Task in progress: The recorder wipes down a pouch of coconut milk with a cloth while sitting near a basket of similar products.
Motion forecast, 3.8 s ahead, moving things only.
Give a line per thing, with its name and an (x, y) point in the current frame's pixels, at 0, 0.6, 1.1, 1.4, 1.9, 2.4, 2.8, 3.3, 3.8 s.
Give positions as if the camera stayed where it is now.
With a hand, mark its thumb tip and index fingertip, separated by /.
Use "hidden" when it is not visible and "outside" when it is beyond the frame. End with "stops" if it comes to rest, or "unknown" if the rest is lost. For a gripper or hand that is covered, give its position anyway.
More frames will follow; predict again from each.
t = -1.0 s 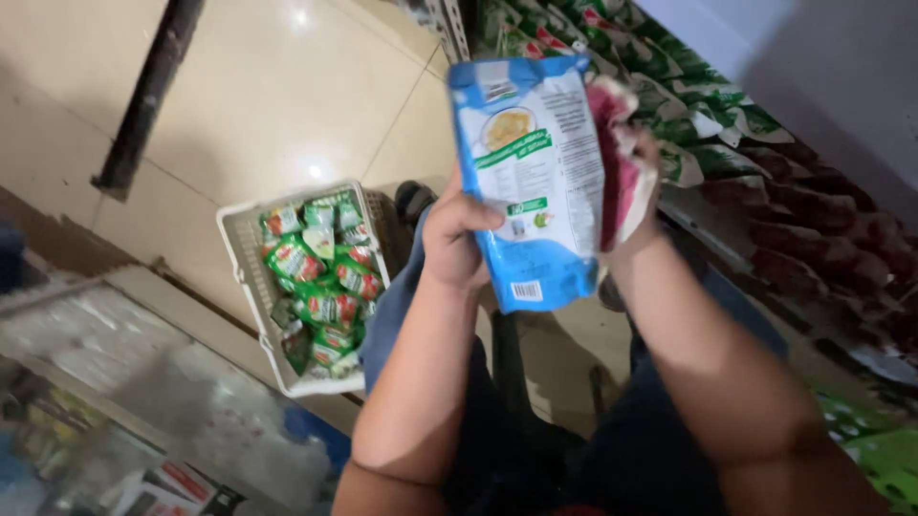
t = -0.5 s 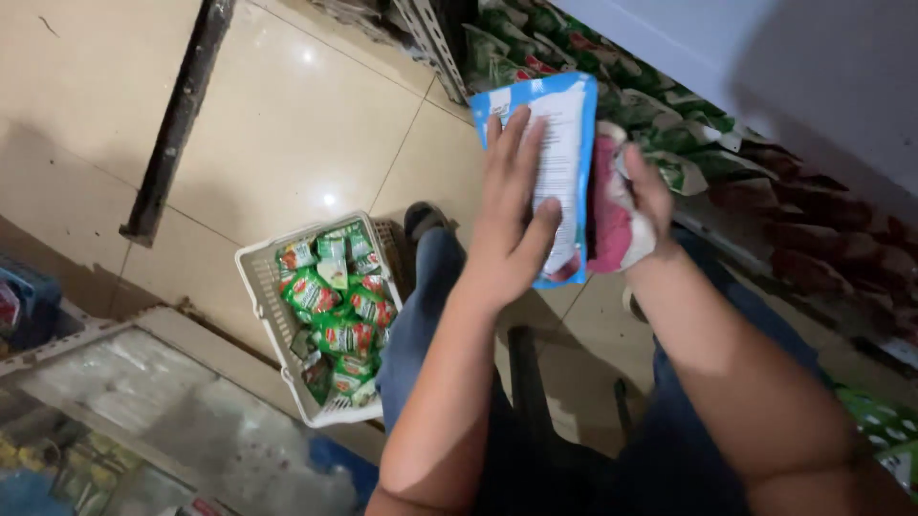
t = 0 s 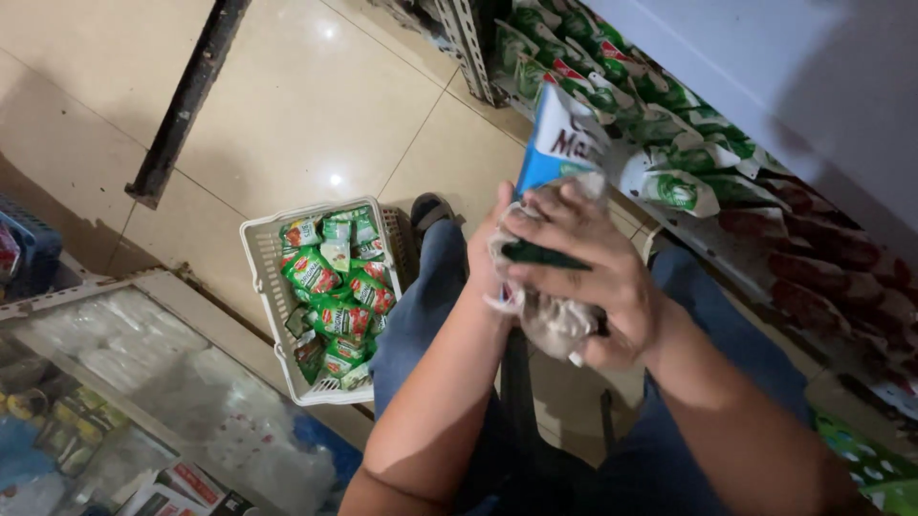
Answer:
blue and white coconut milk pouch: (559, 165) (542, 200) (559, 178) (551, 248) (547, 223) (523, 191) (557, 224) (599, 258) (564, 211)
pink and white cloth: (552, 294) (567, 236) (553, 273) (578, 211) (574, 165) (559, 210) (613, 190) (638, 205) (615, 212)
left hand: (510, 191)/(543, 162) (505, 197)/(532, 196) (533, 228)/(554, 207) (539, 226)/(558, 206) (544, 193)/(548, 185) (507, 170)/(485, 139) (540, 237)/(561, 192) (596, 288)/(601, 206) (578, 231)/(559, 188)
right hand: (583, 337)/(506, 265) (568, 296)/(519, 221) (567, 305)/(512, 232) (587, 226)/(558, 145) (573, 227)/(569, 136) (542, 232)/(546, 207) (588, 218)/(605, 191) (629, 245)/(629, 198) (591, 233)/(593, 206)

